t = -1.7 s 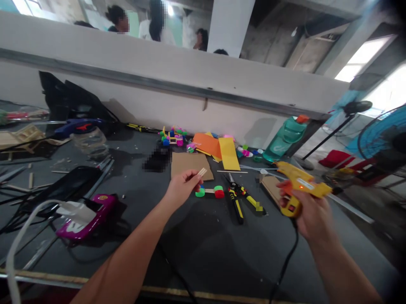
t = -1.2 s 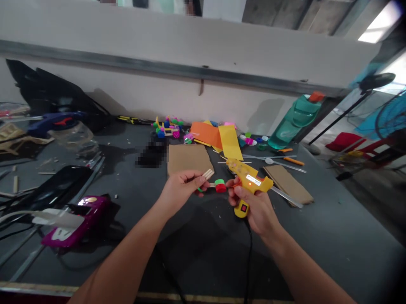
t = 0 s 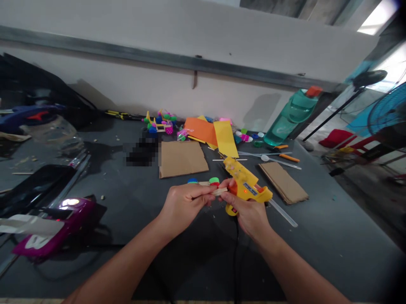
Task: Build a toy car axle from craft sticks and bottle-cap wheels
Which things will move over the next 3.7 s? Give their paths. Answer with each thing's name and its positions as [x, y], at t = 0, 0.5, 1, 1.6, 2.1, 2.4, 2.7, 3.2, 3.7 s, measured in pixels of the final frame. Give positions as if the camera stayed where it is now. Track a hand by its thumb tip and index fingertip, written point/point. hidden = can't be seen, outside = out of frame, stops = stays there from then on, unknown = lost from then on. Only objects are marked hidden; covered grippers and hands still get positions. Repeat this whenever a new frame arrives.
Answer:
yellow hot glue gun: [247, 185] [246, 186] [244, 185] [234, 192] [232, 191] [232, 191] [235, 191] [247, 185] [249, 185]
bundle of short wooden craft sticks: [219, 192] [215, 188] [207, 180] [193, 168] [194, 169] [194, 169] [195, 168] [216, 189] [215, 192]
left hand: [213, 195]/[220, 191] [218, 193]/[224, 192] [207, 184]/[205, 182] [192, 170]/[190, 174] [195, 171]/[192, 177] [194, 171]/[192, 176] [194, 172]/[193, 174] [214, 192]/[215, 189] [210, 192]/[207, 200]
right hand: [224, 193]/[230, 186] [221, 193]/[226, 185] [223, 191]/[224, 186] [219, 199]/[215, 206] [217, 198]/[215, 209] [216, 197]/[216, 208] [218, 198]/[217, 206] [225, 189]/[228, 186] [226, 189]/[230, 187]

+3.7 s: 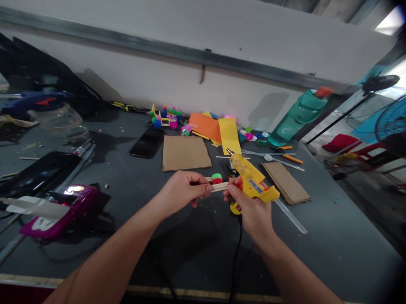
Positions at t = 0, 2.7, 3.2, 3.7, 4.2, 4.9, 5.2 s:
yellow hot glue gun: [253, 182] hidden [232, 193] [230, 193] [232, 192] [235, 190] [239, 187]
bundle of short wooden craft sticks: [219, 187] [201, 162] stops
left hand: [213, 186]/[210, 194] [195, 165]/[194, 173] stops

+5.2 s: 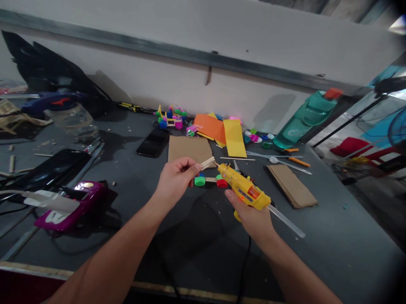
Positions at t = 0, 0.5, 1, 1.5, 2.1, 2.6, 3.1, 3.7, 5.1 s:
yellow hot glue gun: [244, 188] [249, 186] [245, 189] [244, 188] [243, 188] [243, 187] [280, 183] [354, 180] [303, 193]
bundle of short wooden craft sticks: [207, 163] [207, 163] [207, 162] [207, 162] [207, 162] [206, 161] [208, 166] [161, 134] [237, 197]
left hand: [203, 165]/[199, 173] [203, 165]/[199, 173] [201, 165]/[198, 173] [201, 165]/[198, 174] [201, 165]/[198, 173] [200, 164]/[198, 172] [205, 167]/[201, 176] [164, 144]/[162, 145] [232, 194]/[223, 202]
right hand: [227, 191]/[232, 191] [231, 189]/[233, 187] [228, 190]/[232, 190] [227, 190]/[232, 191] [226, 190]/[230, 187] [226, 190]/[229, 186] [259, 181]/[257, 182] [326, 184]/[338, 188] [241, 205]/[241, 189]

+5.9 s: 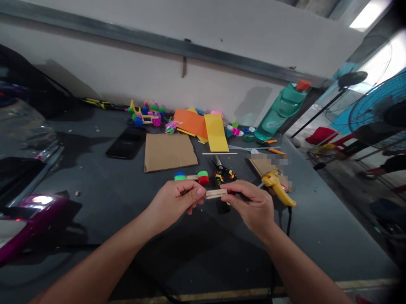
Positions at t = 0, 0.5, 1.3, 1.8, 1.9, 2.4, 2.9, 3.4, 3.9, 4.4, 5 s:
left hand: [207, 190]/[206, 200] [207, 199]/[208, 193] [205, 194]/[205, 190] [206, 194]/[206, 190] [207, 193]/[206, 188] [206, 190]/[203, 198] [207, 190]/[203, 198] [207, 189]/[203, 198] [206, 189]/[203, 198] [204, 188]/[207, 184] [205, 193]/[208, 188]

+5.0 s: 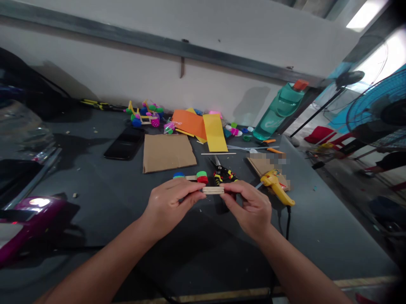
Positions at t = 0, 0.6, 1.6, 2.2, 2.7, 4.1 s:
bundle of short wooden craft sticks: [213, 190] [212, 193] [214, 188] [208, 185] [196, 182] [207, 182]
left hand: [203, 194]/[207, 188] [202, 190]/[201, 200] [211, 193]/[214, 187] [210, 189]/[213, 189] [195, 185]/[201, 186] [208, 190]/[212, 182]
right hand: [225, 193]/[221, 188] [225, 194]/[219, 188] [224, 196]/[223, 190] [213, 199]/[216, 194] [226, 177]/[222, 172] [216, 190]/[216, 189]

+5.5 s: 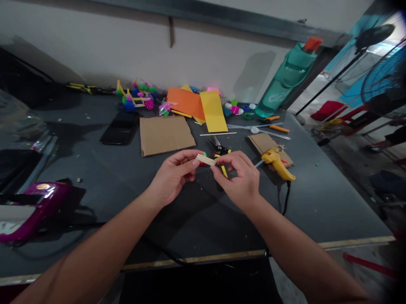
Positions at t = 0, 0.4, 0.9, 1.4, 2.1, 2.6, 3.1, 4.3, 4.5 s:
bundle of short wooden craft sticks: [206, 160] [206, 160] [206, 158] [201, 157] [196, 154] [202, 156] stops
left hand: [202, 162]/[202, 154] [201, 162]/[202, 154] [201, 162]/[202, 154] [194, 158]/[197, 151] [191, 155]/[192, 148] [198, 158]/[198, 151] stops
right hand: [217, 166]/[217, 165] [217, 166]/[216, 164] [217, 165]/[214, 159] [211, 162]/[208, 158] [208, 160]/[204, 156] [213, 161]/[210, 161] [213, 161]/[210, 162] [213, 160]/[209, 159] [212, 158]/[209, 157]

